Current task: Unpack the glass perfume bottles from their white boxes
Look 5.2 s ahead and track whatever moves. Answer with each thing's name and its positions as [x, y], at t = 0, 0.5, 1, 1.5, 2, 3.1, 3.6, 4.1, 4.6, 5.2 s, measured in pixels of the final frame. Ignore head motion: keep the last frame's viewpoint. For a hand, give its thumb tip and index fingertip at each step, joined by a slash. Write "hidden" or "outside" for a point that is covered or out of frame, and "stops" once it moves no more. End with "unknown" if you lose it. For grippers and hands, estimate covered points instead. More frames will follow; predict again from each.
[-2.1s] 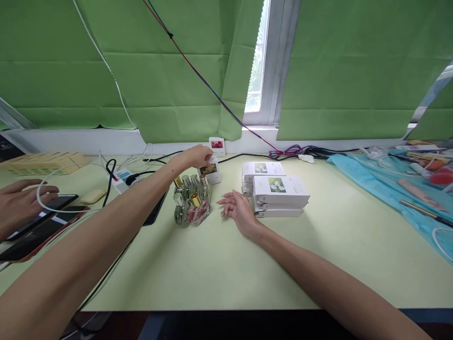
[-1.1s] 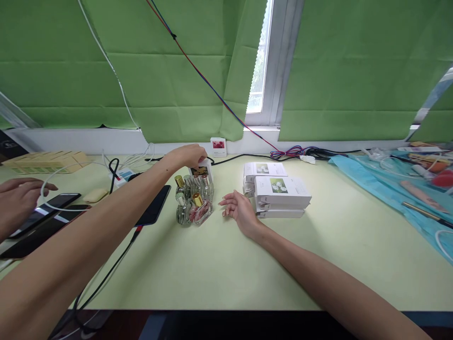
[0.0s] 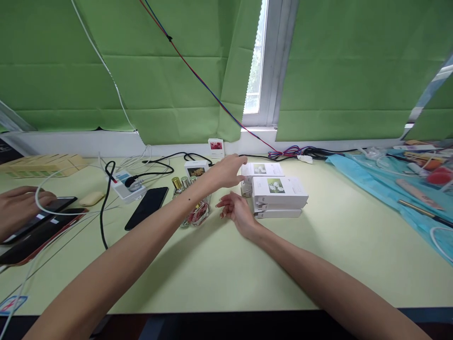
white box with green flower picture: [261, 170] [261, 169] [262, 170] [245, 165] [226, 178] [233, 185] [229, 188] stops
left hand: [244, 178]/[246, 166] [248, 185]/[255, 164] [249, 184]/[253, 162] [241, 175]/[236, 156] [228, 181]/[218, 171] [225, 187]/[224, 190] [219, 175]/[218, 173] [206, 197]/[199, 193] [205, 206]/[206, 202] [213, 203]/[214, 200]
right hand: [228, 190]/[224, 199] [227, 188]/[223, 199] [227, 189]/[223, 199] [227, 190]/[223, 200] [226, 191]/[223, 201] [231, 201]/[235, 207] [230, 203]/[235, 209] [225, 202]/[231, 211] stops

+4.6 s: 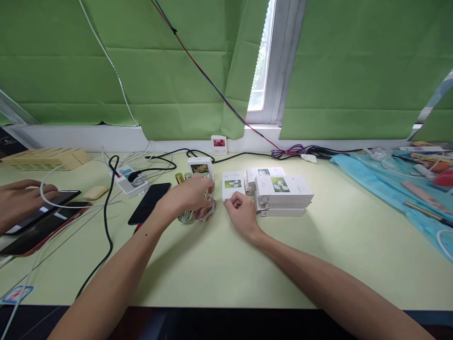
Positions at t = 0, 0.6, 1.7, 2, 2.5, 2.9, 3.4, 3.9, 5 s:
round glass perfume bottle with silver cap: hidden hidden [209, 190] [209, 190] [207, 190] [210, 195] [218, 210] [222, 212] [224, 210]
pink-patterned perfume bottle with gold cap: [204, 211] [211, 207] [197, 214] [195, 213] [186, 208] stops
left hand: [209, 202]/[210, 198] [217, 200]/[217, 197] [196, 197]/[197, 196] [195, 193]/[197, 188] [208, 178]/[208, 180] [211, 185]/[210, 190] [221, 198]/[224, 202] [225, 205]/[230, 209] [229, 182]/[228, 192]
right hand: [227, 200]/[234, 209] [227, 200]/[234, 209] [226, 201]/[232, 210] [226, 202]/[233, 210] [226, 202]/[233, 210] [225, 200]/[233, 209] [229, 198]/[231, 190] [213, 215]/[217, 196] [214, 216]/[219, 209]

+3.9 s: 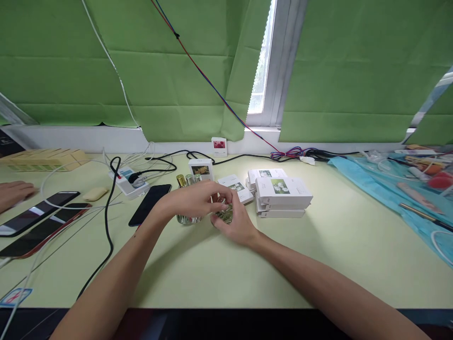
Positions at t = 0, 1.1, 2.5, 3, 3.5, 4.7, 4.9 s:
round glass perfume bottle with silver cap: [224, 213] [225, 211] [227, 218] [230, 218] stops
left hand: [227, 206]/[232, 211] [230, 184]/[229, 193] [224, 207]/[238, 193] [229, 205]/[240, 202] [226, 204]/[237, 194] [226, 200]/[237, 192] [222, 200]/[236, 189]
right hand: [214, 216]/[219, 197] [215, 217]/[220, 210] [220, 227]/[218, 210] [224, 226]/[219, 210] [226, 226]/[220, 209] [226, 226]/[221, 213] [226, 224]/[223, 211]

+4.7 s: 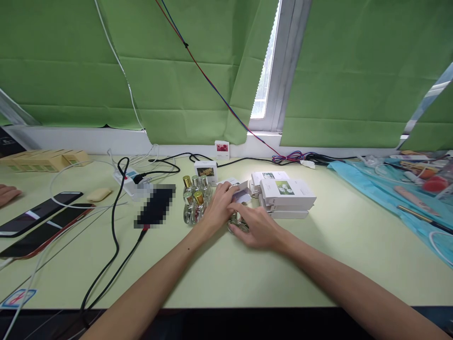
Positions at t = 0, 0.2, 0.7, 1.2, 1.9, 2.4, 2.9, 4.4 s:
white box with green flower picture: [239, 191] [239, 190] [230, 189] [229, 189] [235, 191] [239, 189] [240, 190] [243, 194]
left hand: [232, 201]/[242, 193] [228, 201]/[241, 190] [229, 206]/[241, 200] [227, 210]/[239, 202] [231, 197]/[236, 193] [232, 190]/[238, 186] [233, 189]/[240, 187] [237, 187]/[235, 198]
right hand: [233, 226]/[228, 213] [233, 224]/[230, 211] [236, 219]/[235, 214] [239, 217]/[235, 204] [240, 212]/[241, 201] [238, 211]/[241, 201] [237, 212]/[235, 200] [236, 214]/[239, 214]

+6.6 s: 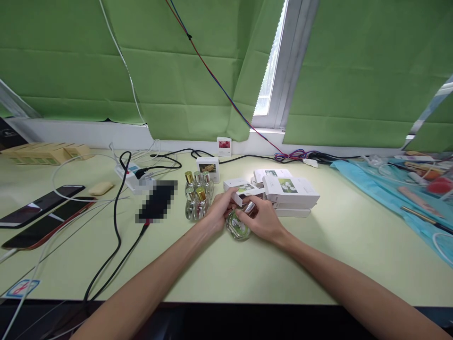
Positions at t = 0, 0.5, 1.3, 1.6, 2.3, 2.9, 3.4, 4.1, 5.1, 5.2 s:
white box with green flower picture: [240, 189] [238, 187] [236, 187] stops
round glass perfume bottle with silver cap: [240, 223] [240, 224] [240, 225] [240, 224] [241, 223] [243, 221] [248, 213] [252, 205] stops
left hand: [241, 190]/[238, 198] [238, 189]/[237, 192] [235, 187]/[237, 184] [235, 185]/[237, 184] [233, 185]/[235, 180] [233, 183]/[236, 180] [230, 182]/[234, 178] [229, 182]/[233, 179] [233, 184]/[237, 180] [233, 184]/[237, 181]
right hand: [237, 212]/[238, 206] [236, 215]/[238, 209] [237, 214]/[238, 209] [238, 214]/[238, 207] [239, 212]/[239, 204] [240, 210]/[239, 202] [248, 198]/[251, 197] [256, 191]/[260, 195] [256, 189]/[263, 189] [255, 190]/[263, 188]

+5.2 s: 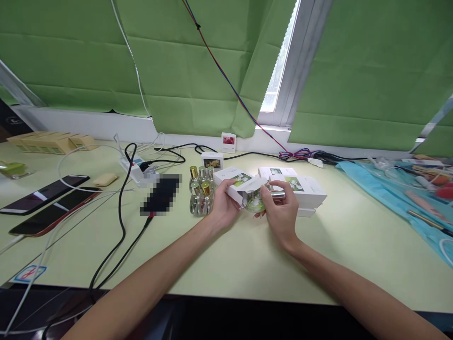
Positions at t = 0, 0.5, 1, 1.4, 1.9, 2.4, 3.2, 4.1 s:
round glass perfume bottle with silver cap: [258, 198] [253, 200] [249, 202] [246, 204] [248, 205] [252, 202] stops
right hand: [261, 186]/[268, 186] [257, 189]/[263, 183] [253, 191]/[257, 188] [250, 194]/[252, 194] [253, 191]/[254, 194] [260, 188]/[263, 192] [262, 188]/[265, 191] [262, 189]/[263, 188]

